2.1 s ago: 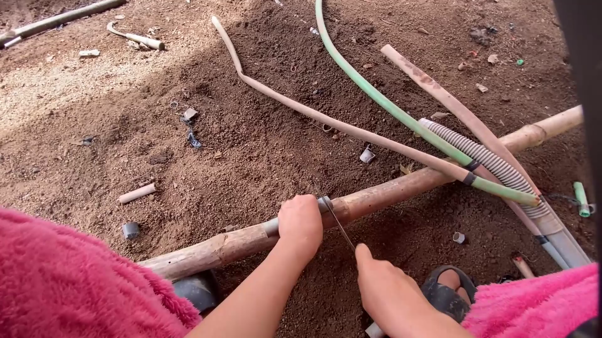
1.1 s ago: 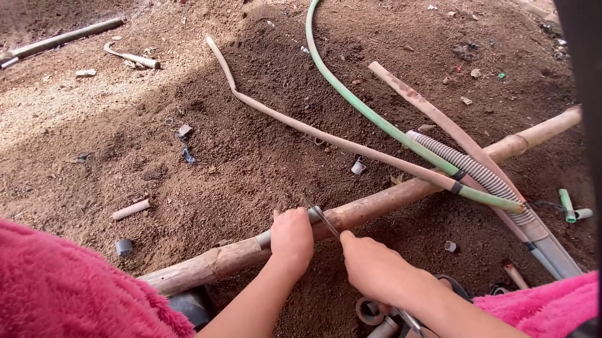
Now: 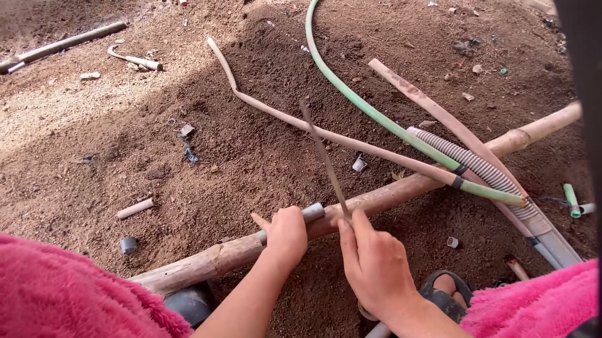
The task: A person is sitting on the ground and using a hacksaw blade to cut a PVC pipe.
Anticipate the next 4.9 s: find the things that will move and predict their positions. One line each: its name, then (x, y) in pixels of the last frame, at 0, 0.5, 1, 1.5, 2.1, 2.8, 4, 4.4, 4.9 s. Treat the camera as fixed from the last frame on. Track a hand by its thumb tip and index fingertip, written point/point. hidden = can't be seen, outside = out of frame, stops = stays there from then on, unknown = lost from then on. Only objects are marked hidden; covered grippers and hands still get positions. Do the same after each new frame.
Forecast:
hacksaw blade with handle: (328, 167) (338, 211) hidden hidden (322, 210) (328, 228) (327, 212) (334, 227) (331, 218)
right hand: (343, 227)/(345, 233) (353, 258)/(355, 271) unknown

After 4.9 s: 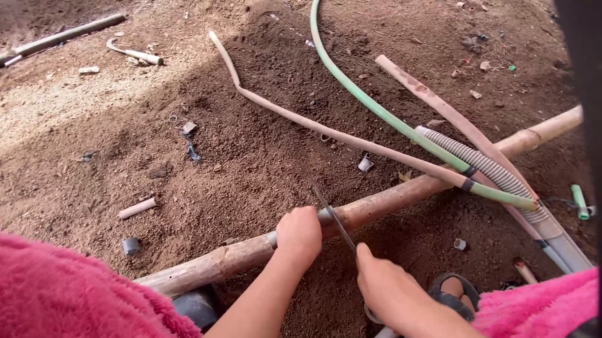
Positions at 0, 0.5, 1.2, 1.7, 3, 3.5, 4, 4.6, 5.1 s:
short grey PVC pipe: (301, 227) (300, 227) (297, 225) (295, 225) (309, 229) (310, 226) (313, 201) (325, 190) (318, 174)
hacksaw blade with handle: (337, 221) (333, 216) (336, 222) (333, 225) (346, 234) (343, 219) (371, 198) (375, 198) (367, 197)
left hand: (311, 223)/(312, 227) (308, 225)/(310, 227) (307, 224)/(308, 226) (303, 225)/(305, 226) (304, 243)/(312, 223) (304, 238)/(311, 222) (313, 207)/(316, 201) (331, 197)/(328, 182) (311, 166)/(329, 173)
right hand: (361, 269)/(363, 270) (359, 257)/(357, 255) (366, 268)/(368, 269) (364, 277)/(362, 273) (366, 270)/(363, 285) (364, 264)/(366, 270) (380, 245)/(374, 254) (381, 246)/(374, 254) (378, 241)/(373, 257)

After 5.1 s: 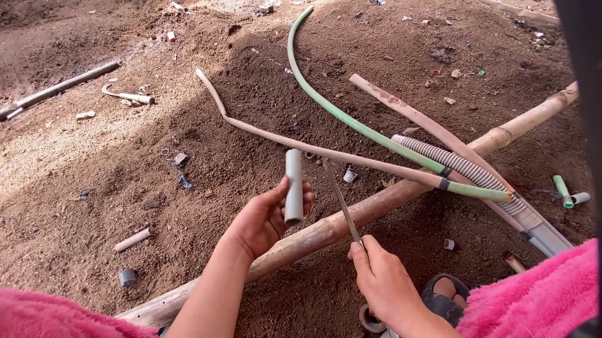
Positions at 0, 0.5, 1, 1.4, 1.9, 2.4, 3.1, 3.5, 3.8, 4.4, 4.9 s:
short grey PVC pipe: (293, 187) (272, 178) (277, 187) (292, 229) (293, 232) (294, 234) (292, 237) (292, 239) (285, 245) stops
hacksaw blade with handle: (343, 205) (334, 208) (334, 212) (344, 188) (334, 203) (321, 233) (326, 236) (338, 243) (333, 252) (315, 227) (324, 237)
left hand: (285, 180)/(304, 185) (258, 168)/(279, 175) (271, 179)/(288, 181) (296, 241)/(292, 227) (299, 244)/(290, 230) (296, 244)/(284, 229) (293, 244)/(290, 241) (295, 246)/(288, 242) (292, 249)/(287, 240) (294, 254)/(292, 238) (297, 247)/(294, 240)
right hand: (356, 247)/(353, 263) (349, 249)/(347, 267) (347, 249)/(351, 266) (356, 244)/(364, 245) (353, 251)/(358, 249) (355, 285)/(355, 276) (371, 304)/(361, 277) (364, 299)/(369, 295) (367, 309)/(365, 296) (350, 274)/(341, 265) (353, 288)/(349, 279)

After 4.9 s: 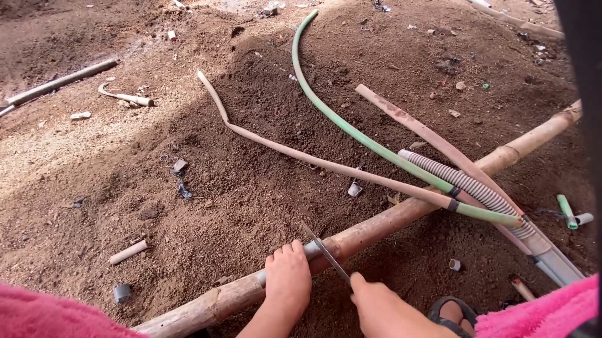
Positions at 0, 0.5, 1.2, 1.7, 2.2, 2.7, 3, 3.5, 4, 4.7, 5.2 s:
hacksaw blade with handle: (328, 255) (326, 258) (308, 225) (313, 232) (318, 239) (331, 265) (333, 264) (331, 262) (334, 272) stops
right hand: (359, 313)/(355, 302) (354, 318)/(351, 304) (335, 276)/(331, 268) (339, 286)/(335, 276) (343, 288)/(338, 278) (358, 309)/(358, 314) (360, 318)/(370, 318) (356, 313)/(360, 312) (364, 314)/(364, 326) (376, 324)/(381, 331) (376, 315)/outside

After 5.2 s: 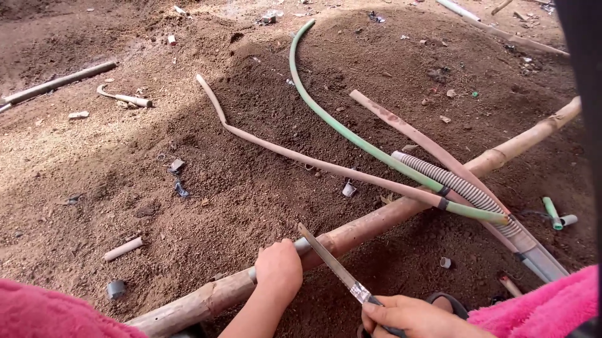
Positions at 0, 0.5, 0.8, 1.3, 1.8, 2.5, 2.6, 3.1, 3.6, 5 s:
hacksaw blade with handle: (332, 263) (322, 185) (321, 210) (317, 240) (322, 260) (307, 234) (312, 244) (312, 244) (313, 249) (303, 236)
right hand: (369, 307)/(373, 328) (356, 260)/(361, 262) (346, 280)/(353, 286) (345, 290)/(352, 294) (351, 305)/(355, 307) (331, 274)/(329, 280) (334, 282)/(336, 290) (332, 285)/(336, 294) (333, 291)/(342, 301) (323, 276)/(330, 292)

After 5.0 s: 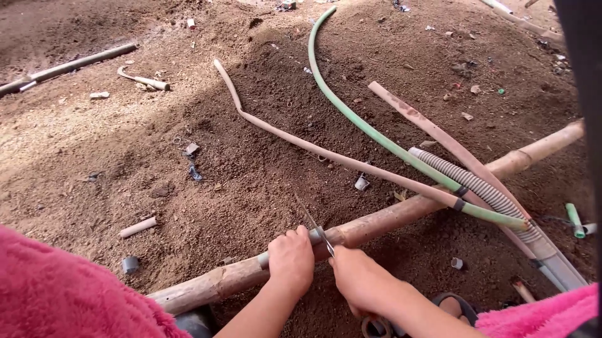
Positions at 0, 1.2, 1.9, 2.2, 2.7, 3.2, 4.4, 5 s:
hacksaw blade with handle: (315, 225) (331, 252) (326, 237) (321, 236) (312, 221) (310, 217) (314, 223) (307, 214)
right hand: (334, 265)/(341, 281) (354, 296)/(363, 309) (346, 280)/(353, 297) (342, 281)/(347, 292) (329, 264)/(335, 280) (326, 256)/(331, 273) (334, 261)/(342, 280) (325, 252)/(330, 271)

